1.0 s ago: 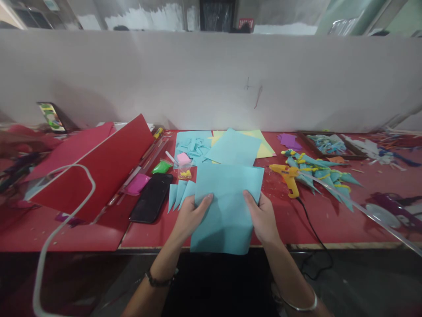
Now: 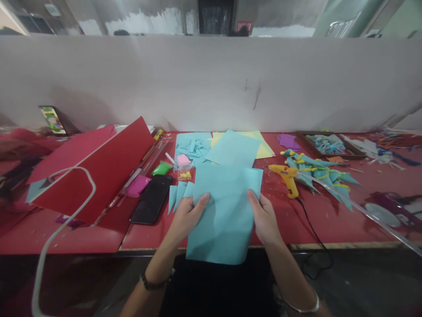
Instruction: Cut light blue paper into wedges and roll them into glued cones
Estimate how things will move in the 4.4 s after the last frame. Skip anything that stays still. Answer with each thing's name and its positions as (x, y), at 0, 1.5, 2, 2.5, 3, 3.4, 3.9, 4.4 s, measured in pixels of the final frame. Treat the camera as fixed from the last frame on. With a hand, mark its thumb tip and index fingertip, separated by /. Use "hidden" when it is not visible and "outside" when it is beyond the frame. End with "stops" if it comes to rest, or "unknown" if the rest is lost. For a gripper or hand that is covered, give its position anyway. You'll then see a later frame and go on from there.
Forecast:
light blue paper sheet: (223, 214) (220, 215) (227, 208) (229, 211) (231, 197) (233, 196) (234, 223) (237, 208)
left hand: (209, 194)/(197, 212) (211, 194)/(209, 194) (240, 225)/(244, 211) (229, 226)/(233, 207) (206, 202)/(194, 181) (205, 209)/(204, 199) (197, 235)/(214, 232) (209, 221)/(200, 209)
right hand: (247, 191)/(238, 192) (246, 192)/(248, 195) (253, 190)/(254, 192) (253, 190)/(254, 193) (267, 186)/(265, 192) (266, 188)/(265, 186) (268, 256)/(256, 237) (263, 212)/(271, 227)

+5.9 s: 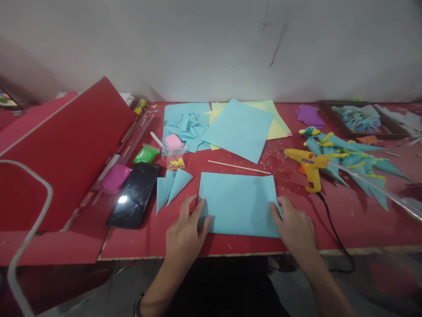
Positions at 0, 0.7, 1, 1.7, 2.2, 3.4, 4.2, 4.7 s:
left hand: (206, 215)/(202, 200) (204, 214)/(201, 198) (198, 216)/(202, 199) (190, 219)/(205, 202) (249, 227)/(252, 207) (252, 231)/(253, 206) (214, 225)/(220, 203) (201, 224)/(211, 207)
right hand: (272, 205)/(275, 207) (273, 205)/(276, 206) (273, 204)/(276, 204) (272, 203)/(276, 203) (272, 202)/(276, 198) (276, 204)/(274, 200) (277, 205)/(274, 200) (279, 204)/(274, 194)

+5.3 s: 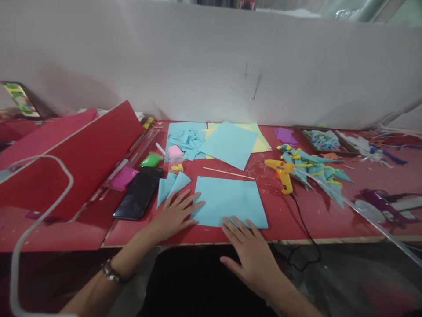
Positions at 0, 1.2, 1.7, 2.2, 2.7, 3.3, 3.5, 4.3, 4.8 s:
light blue paper sheet: (229, 202) (227, 199) (228, 197) (222, 195) (213, 191) (216, 196) (211, 198) (222, 230) (223, 232)
left hand: (196, 220)/(205, 203) (208, 227)/(211, 205) (226, 192)/(214, 196) (206, 185)/(200, 187) (196, 175)/(188, 178) (189, 175)/(177, 185) (193, 176)/(185, 180) (192, 183)/(189, 193) (172, 176)/(175, 175)
right hand: (222, 256)/(220, 226) (236, 219)/(231, 217) (236, 188)/(231, 194) (255, 176)/(252, 183) (247, 176)/(243, 173) (242, 189)/(232, 190) (239, 187)/(238, 190) (236, 195)/(255, 203) (236, 199)/(257, 205)

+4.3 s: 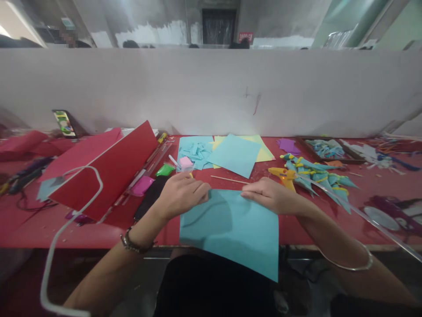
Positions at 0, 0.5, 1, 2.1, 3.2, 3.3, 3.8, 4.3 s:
light blue paper sheet: (229, 224) (231, 227) (222, 217) (217, 212) (222, 219) (227, 218) (235, 214) (216, 190)
left hand: (204, 184)/(201, 194) (187, 179)/(189, 179) (219, 194)/(209, 200) (206, 191)/(201, 199) (222, 188)/(217, 195) (216, 187)/(211, 195) (184, 181)/(183, 188) (189, 196)/(203, 191)
right hand: (240, 194)/(258, 202) (241, 199)/(260, 204) (226, 193)/(227, 197) (257, 182)/(256, 186) (230, 195)/(241, 206) (235, 194)/(246, 205) (249, 191)/(256, 201) (248, 177)/(247, 187)

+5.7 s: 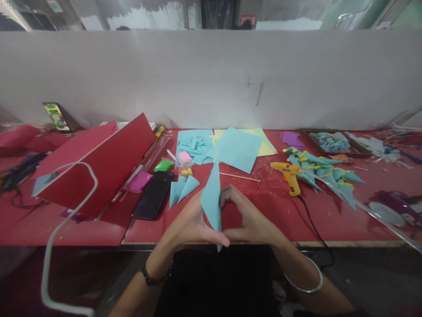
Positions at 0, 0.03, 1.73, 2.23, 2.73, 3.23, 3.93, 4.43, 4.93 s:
light blue paper sheet: (212, 199) (213, 199) (225, 192) (218, 184) (219, 190) (221, 191) (223, 206) (224, 208) (223, 210)
left hand: (233, 246)/(226, 205) (234, 246)/(226, 204) (207, 174)/(208, 168) (201, 188)/(197, 179) (206, 187)/(202, 181) (208, 185)/(206, 191) (210, 185)/(202, 201) (214, 190)/(213, 196) (212, 189)/(213, 191)

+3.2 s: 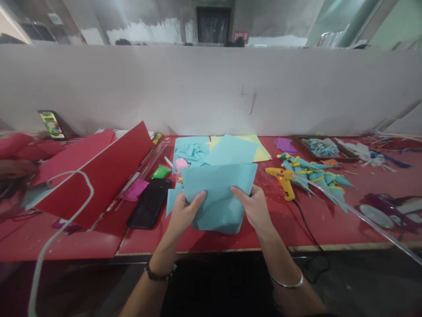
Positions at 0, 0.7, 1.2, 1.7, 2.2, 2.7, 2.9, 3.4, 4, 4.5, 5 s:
light blue paper sheet: (218, 197) (221, 213) (221, 215) (221, 216) (220, 218) (224, 214) (223, 213) (221, 212) (230, 240) (214, 233) (227, 231)
left hand: (205, 192)/(203, 197) (207, 192)/(200, 208) (212, 197)/(210, 202) (209, 196)/(210, 198) (208, 194)/(207, 205) (215, 198)/(215, 203) (212, 196)/(213, 201) (204, 195)/(205, 202) (212, 205)/(210, 209) (192, 198)/(186, 207) (212, 202)/(208, 209)
right hand: (230, 188)/(231, 192) (250, 176)/(256, 194) (251, 175)/(257, 193) (249, 176)/(254, 193) (251, 176)/(258, 193) (254, 173)/(259, 192) (252, 174)/(256, 192) (246, 177)/(252, 193) (212, 208)/(225, 219) (245, 191)/(248, 199) (219, 201)/(215, 206)

